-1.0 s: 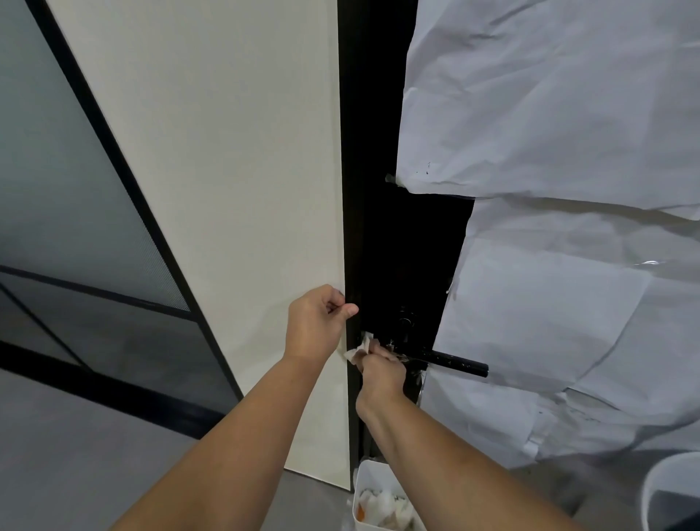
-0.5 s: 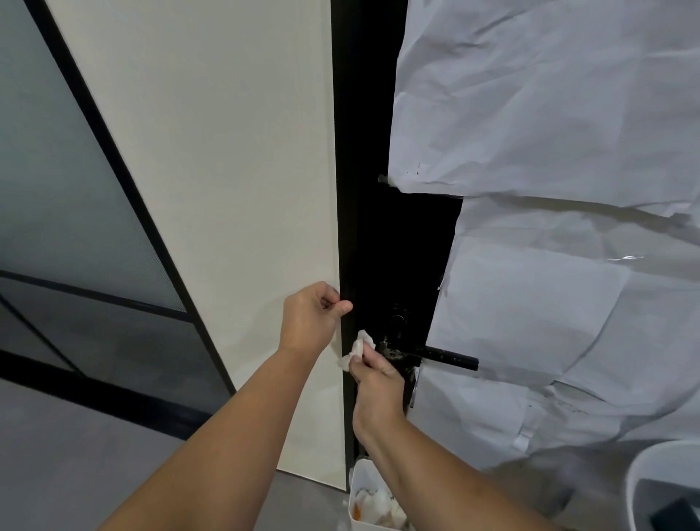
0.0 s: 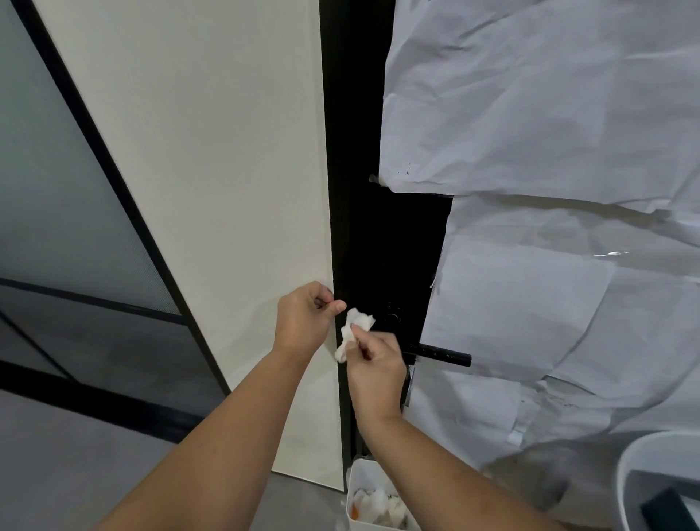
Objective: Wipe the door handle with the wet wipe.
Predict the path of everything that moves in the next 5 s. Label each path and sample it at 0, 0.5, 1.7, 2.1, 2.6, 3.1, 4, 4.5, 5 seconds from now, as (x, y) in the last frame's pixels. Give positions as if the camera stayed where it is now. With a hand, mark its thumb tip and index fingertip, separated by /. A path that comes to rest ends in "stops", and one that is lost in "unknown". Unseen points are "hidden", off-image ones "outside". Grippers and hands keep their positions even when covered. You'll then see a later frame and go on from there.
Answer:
crumpled white wet wipe: (352, 331) (354, 319) (368, 307) (371, 310) (381, 307) (411, 313) (399, 311) (403, 318) (394, 311)
right hand: (353, 342)/(351, 325) (360, 320)/(352, 310) (379, 328)/(368, 302) (383, 333)/(375, 316) (391, 333)/(382, 312) (420, 330)/(411, 314) (408, 328)/(396, 316) (410, 338)/(404, 343) (408, 326)/(393, 309)

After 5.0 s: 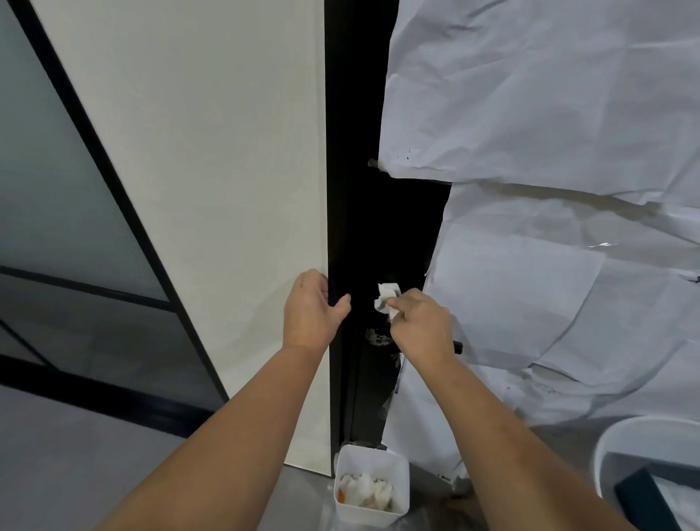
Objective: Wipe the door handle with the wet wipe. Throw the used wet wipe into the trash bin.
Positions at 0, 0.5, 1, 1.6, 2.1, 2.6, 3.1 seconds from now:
crumpled white wet wipe: (387, 299) (386, 302) (387, 304) (384, 315) (389, 331) (400, 430) (385, 483)
left hand: (346, 295)/(326, 297) (351, 296)/(350, 283) (379, 307)/(384, 298) (379, 314)/(381, 306) (377, 341)/(383, 332) (393, 430)/(403, 423) (380, 482)/(385, 476)
right hand: (402, 314)/(386, 296) (407, 313)/(387, 299) (398, 312)/(388, 304) (392, 317)/(389, 317) (400, 343)/(396, 341) (415, 432)/(411, 431) (399, 489)/(393, 488)

